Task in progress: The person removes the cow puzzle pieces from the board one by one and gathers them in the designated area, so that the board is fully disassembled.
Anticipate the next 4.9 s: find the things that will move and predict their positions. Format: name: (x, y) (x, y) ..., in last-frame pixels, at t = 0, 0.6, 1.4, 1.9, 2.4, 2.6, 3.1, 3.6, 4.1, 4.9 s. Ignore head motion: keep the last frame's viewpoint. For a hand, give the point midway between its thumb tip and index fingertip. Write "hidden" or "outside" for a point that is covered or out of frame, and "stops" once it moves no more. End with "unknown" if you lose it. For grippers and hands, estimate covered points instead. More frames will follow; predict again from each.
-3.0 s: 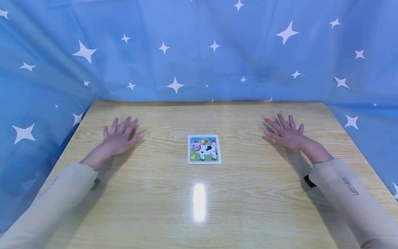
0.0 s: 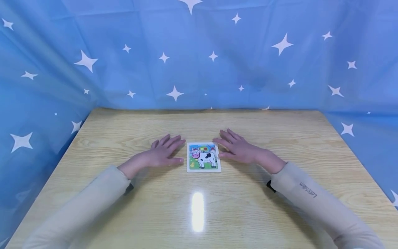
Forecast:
right hand: (221, 148) (212, 149) (202, 150) (201, 151) (200, 151) (200, 151) (200, 152) (198, 153) (199, 155) (199, 152)

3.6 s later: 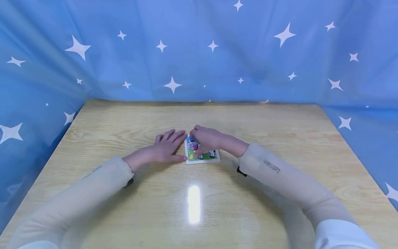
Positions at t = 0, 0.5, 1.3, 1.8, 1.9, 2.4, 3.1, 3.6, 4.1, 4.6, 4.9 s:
blue corner puzzle piece with red roof: (192, 140) (193, 142) (194, 141) (192, 140) (192, 140) (192, 141) (193, 140) (208, 138) (219, 138) (231, 137) (237, 138)
right hand: (196, 147) (197, 149) (197, 145) (196, 139) (196, 139) (197, 141) (198, 138) (211, 137) (222, 135) (234, 135) (239, 136)

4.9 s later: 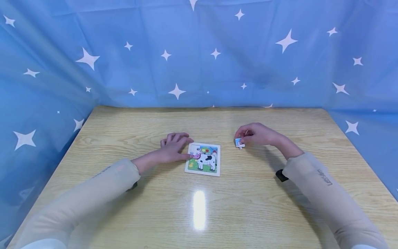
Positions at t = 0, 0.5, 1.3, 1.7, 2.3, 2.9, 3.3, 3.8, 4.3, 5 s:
right hand: (243, 140) (248, 140) (249, 140) (245, 139) (230, 143) (221, 145) (214, 146) (209, 150) (205, 151) (204, 152)

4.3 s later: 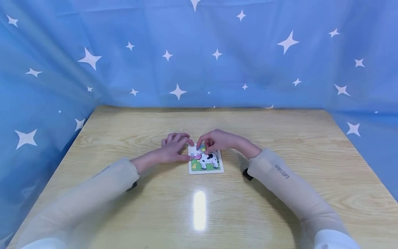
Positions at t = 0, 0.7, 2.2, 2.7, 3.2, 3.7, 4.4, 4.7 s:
edge puzzle piece with yellow patch: (203, 148) (203, 147) (218, 146) (228, 146) (236, 144) (244, 142) (256, 144) (257, 143)
right hand: (206, 151) (205, 152) (222, 145) (231, 144) (240, 143) (249, 139) (259, 140) (260, 140)

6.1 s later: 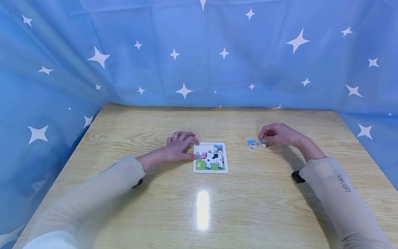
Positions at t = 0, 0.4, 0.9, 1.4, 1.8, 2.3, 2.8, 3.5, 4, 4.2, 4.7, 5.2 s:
right hand: (266, 141) (258, 142) (249, 144) (240, 146) (233, 146) (226, 148) (222, 152) (220, 154) (220, 153) (220, 154) (222, 150) (227, 145)

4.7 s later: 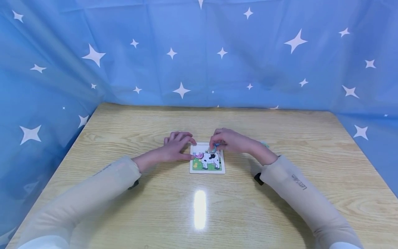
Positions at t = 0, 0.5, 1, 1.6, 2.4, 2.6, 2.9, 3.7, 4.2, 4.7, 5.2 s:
corner puzzle piece with windmill: (215, 147) (219, 148) (231, 148) (245, 148) (259, 147) (263, 147) (268, 147) (273, 146) stops
right hand: (219, 150) (225, 145) (236, 145) (249, 145) (261, 143) (266, 142) (270, 141) (275, 141) (276, 141) (274, 140) (262, 140)

